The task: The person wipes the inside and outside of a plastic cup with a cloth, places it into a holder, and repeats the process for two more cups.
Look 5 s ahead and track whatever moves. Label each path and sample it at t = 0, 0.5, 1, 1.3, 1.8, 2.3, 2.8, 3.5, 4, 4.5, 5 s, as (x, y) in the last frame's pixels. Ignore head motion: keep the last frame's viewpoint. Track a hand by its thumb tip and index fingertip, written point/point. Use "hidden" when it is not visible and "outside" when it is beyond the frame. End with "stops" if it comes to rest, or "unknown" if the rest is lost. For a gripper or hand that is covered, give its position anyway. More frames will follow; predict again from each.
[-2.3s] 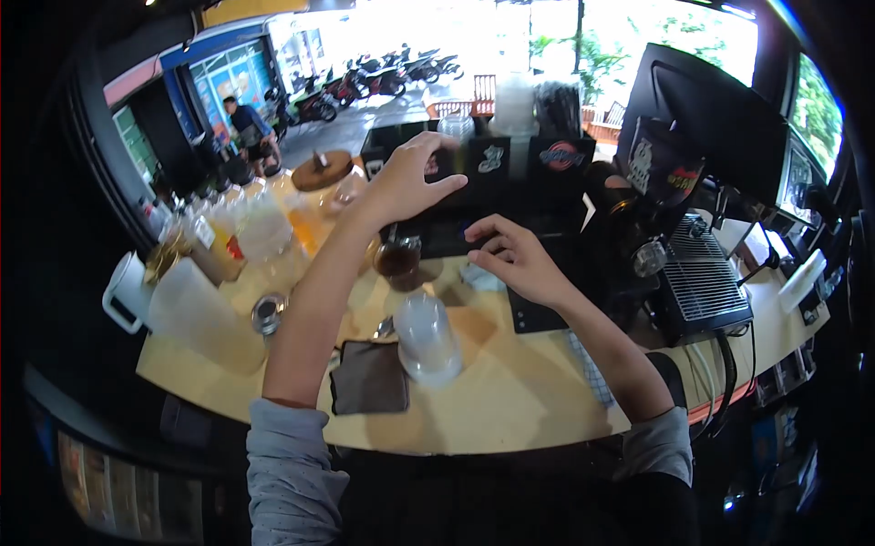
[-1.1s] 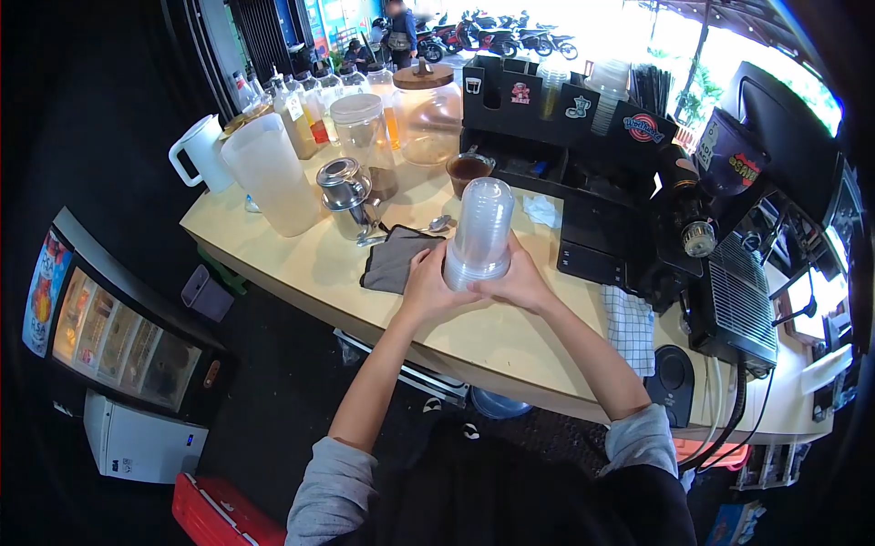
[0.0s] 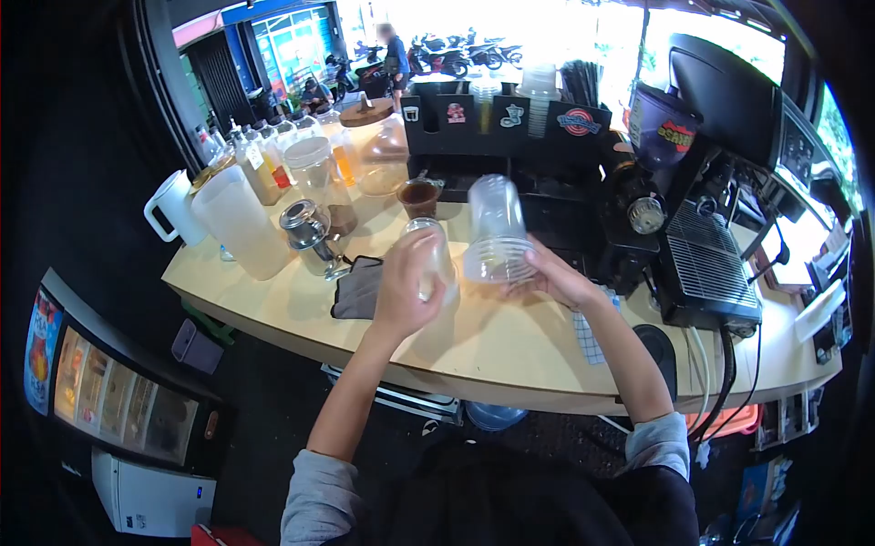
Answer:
checkered cloth: (591, 334) (596, 333) (588, 284) (546, 287) (540, 289) (514, 288) (565, 286) (565, 291) (562, 286) (555, 331) (587, 309)
stack of clear plastic cups: (498, 232) (515, 284) (508, 302) (513, 321) (502, 326) (507, 338) (529, 345) (523, 309) (516, 301) (518, 266) (520, 288)
left hand: (439, 276)/(418, 229) (521, 273)/(515, 254) (525, 299)/(518, 278) (530, 319)/(525, 296) (511, 331)/(511, 303) (518, 348)/(521, 306) (519, 341)/(558, 330) (512, 305)/(516, 286) (524, 307)/(526, 285) (545, 317)/(521, 259) (523, 323)/(496, 272)
right hand: (520, 254)/(509, 238) (579, 288)/(572, 280) (579, 295)/(586, 264) (537, 270)/(540, 272) (512, 270)/(525, 270) (500, 295)/(527, 283) (556, 277)/(548, 272) (549, 304)/(568, 271) (549, 289)/(543, 275) (571, 306)/(543, 304) (581, 310)/(584, 294)

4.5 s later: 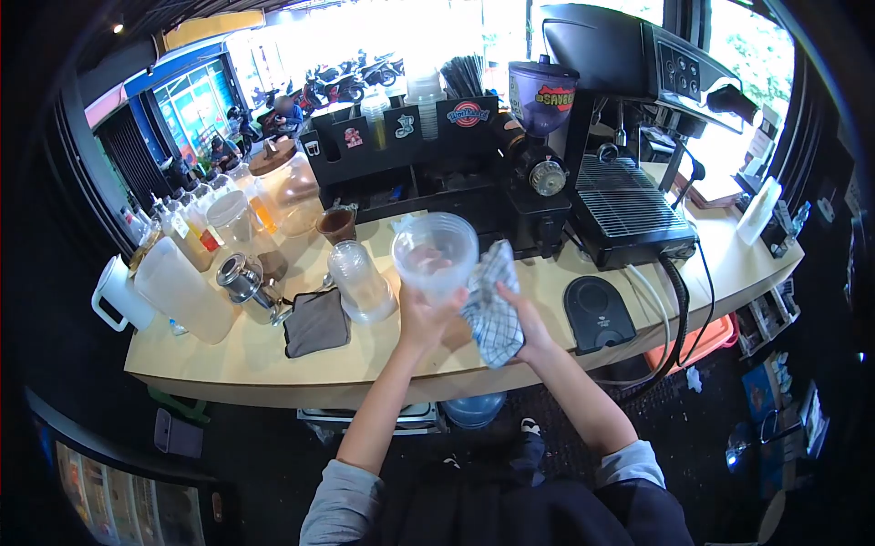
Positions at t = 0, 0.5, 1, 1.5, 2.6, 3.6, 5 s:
checkered cloth: (492, 307) (516, 277) (534, 280) stops
stack of clear plastic cups: (435, 257) (444, 277) (425, 301) (422, 319) (425, 323) (429, 329) (321, 173)
left hand: (475, 294)/(438, 250) (458, 307)/(420, 269) (438, 330)/(403, 288) (419, 350)/(396, 306) unknown
right hand: (499, 279)/(473, 286) (510, 280)/(509, 266) (473, 289)/(461, 292) (478, 292)/(463, 298) (478, 296)/(466, 304) (473, 301)/(461, 311) (412, 201)/(404, 193)

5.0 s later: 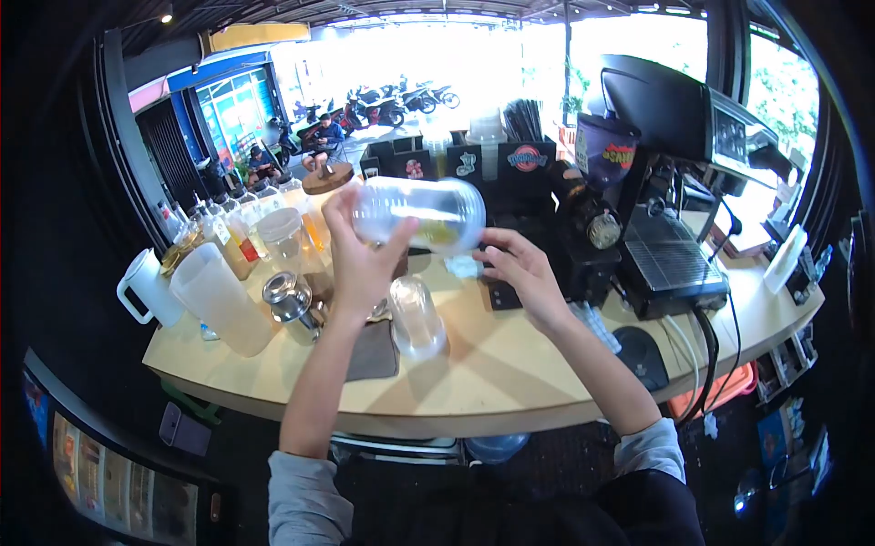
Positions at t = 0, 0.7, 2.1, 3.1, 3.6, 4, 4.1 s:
stack of clear plastic cups: (418, 214) (433, 120) (437, 149) stops
stack of clear plastic cups: (416, 317) (416, 317) (416, 317) (469, 303) (476, 299) (531, 278) (537, 278)
stack of clear plastic cups: hidden hidden hidden (448, 329) (450, 334) (466, 320) (444, 307)
left hand: (413, 220)/(358, 189) (441, 112)/(419, 83) (408, 291)/(393, 262) (469, 355)/(434, 310) (471, 354)/(437, 311) (471, 360)/(438, 319) (458, 351)/(419, 319)
right hand: (491, 249)/(480, 238) (465, 147)/(465, 133) (444, 326)/(443, 302) (457, 342)/(464, 310) (460, 341)/(468, 310) (495, 308)/(513, 282) (499, 308)/(520, 281)

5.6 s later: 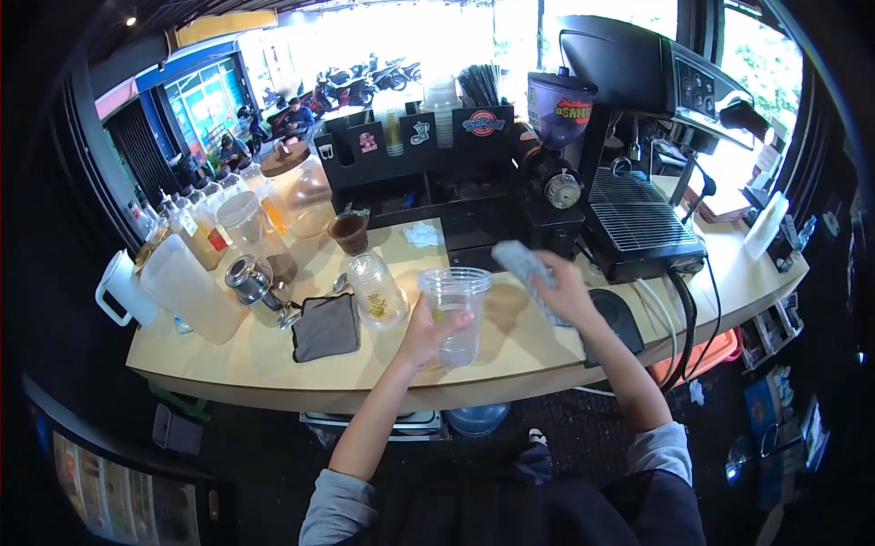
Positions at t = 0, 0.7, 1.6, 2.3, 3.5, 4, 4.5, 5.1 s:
checkered cloth: (528, 274) (472, 290) (441, 289) (460, 294) (500, 274) (463, 297) (499, 364) (518, 304)
stack of clear plastic cups: (454, 314) (466, 344) (470, 342) (473, 344) (458, 310) (436, 286) (488, 303) (449, 271)
left hand: (468, 316)/(453, 287) (475, 338)/(474, 311) (474, 342)/(472, 308) (485, 339)/(474, 302) (438, 300)/(440, 273) (450, 294)/(438, 275) (511, 339)/(475, 275) (475, 288)/(429, 260)
right hand: (528, 283)/(526, 258) (463, 294)/(470, 283) (447, 302)/(456, 282) (464, 308)/(475, 290) (489, 290)/(494, 258) (471, 319)/(494, 271) (494, 297)/(471, 301) (512, 293)/(501, 284)

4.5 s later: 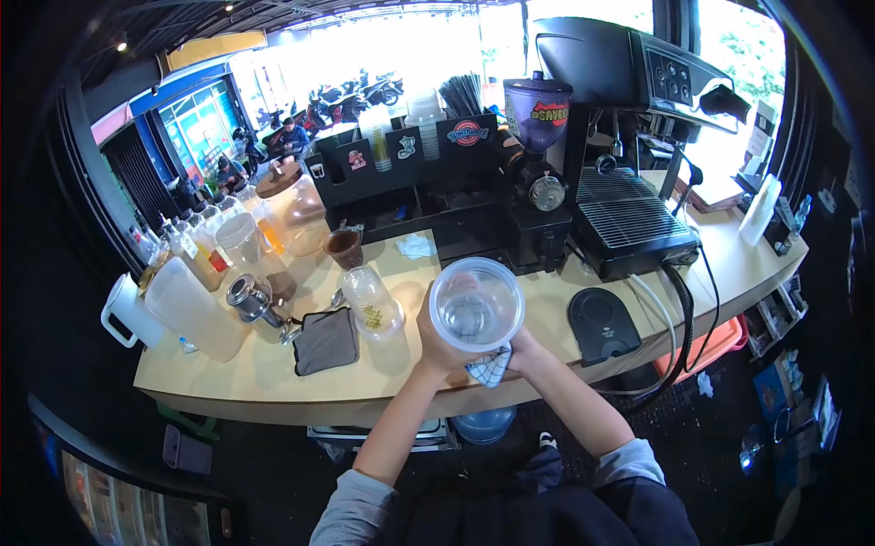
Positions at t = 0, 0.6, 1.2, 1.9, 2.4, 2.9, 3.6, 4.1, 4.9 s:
checkered cloth: (488, 366) (500, 304) (515, 308) stops
stack of clear plastic cups: (476, 307) (438, 279) (450, 292) (440, 301) (448, 303) (457, 302) (457, 300) (359, 173) (367, 111)
left hand: (499, 341)/(461, 281) (463, 294)/(418, 270) (458, 332)/(417, 280) (437, 333)/(406, 294) (450, 336)/(419, 293) (440, 330)/(421, 302) (430, 315)/(429, 308) (355, 186)/(303, 170) (362, 108)/(358, 82)
right hand: (484, 302)/(461, 307) (500, 296)/(489, 289) (485, 302)/(469, 298) (490, 297)/(477, 288) (495, 303)/(480, 301) (498, 291)/(482, 295) (493, 288)/(480, 300) (430, 207)/(433, 191) (405, 163)/(407, 151)

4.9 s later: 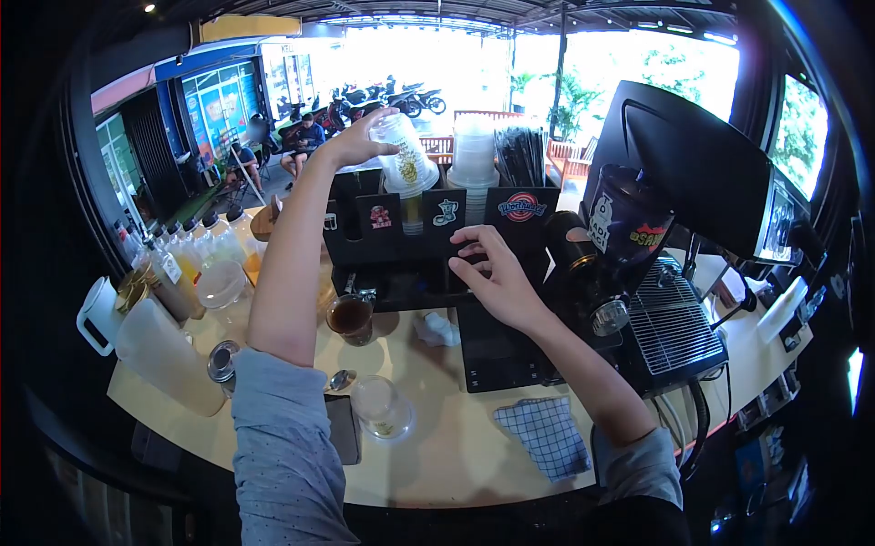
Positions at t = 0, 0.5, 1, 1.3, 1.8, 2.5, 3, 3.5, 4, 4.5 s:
checkered cloth: (544, 434) (544, 434) (544, 434) (544, 434) (544, 434) (567, 415) (450, 452) (464, 452) (463, 455) (515, 435)
stack of clear plastic cups: (403, 154) (408, 167) (410, 181) stops
stack of clear plastic cups: (381, 407) (381, 407) (381, 407) (381, 407) (426, 482) (468, 443) (458, 477) (449, 502) (463, 488) (445, 455)
left hand: (398, 151)/(397, 112) (410, 168)/(413, 143) (395, 186)/(389, 141) (382, 354)/(382, 320) (382, 474)/(418, 439) (479, 490)/(455, 452) (476, 497)/(473, 464) (455, 517)/(482, 488) (475, 499)/(481, 467) (426, 456)/(449, 430)
right hand: (455, 264)/(458, 242) (439, 287)/(440, 264) (441, 336)/(439, 307) (396, 426)/(404, 362) (392, 476)/(390, 446) (552, 430)/(562, 402) (457, 467)/(477, 459) (465, 469)/(469, 457) (463, 470)/(477, 453) (498, 468)/(515, 433)

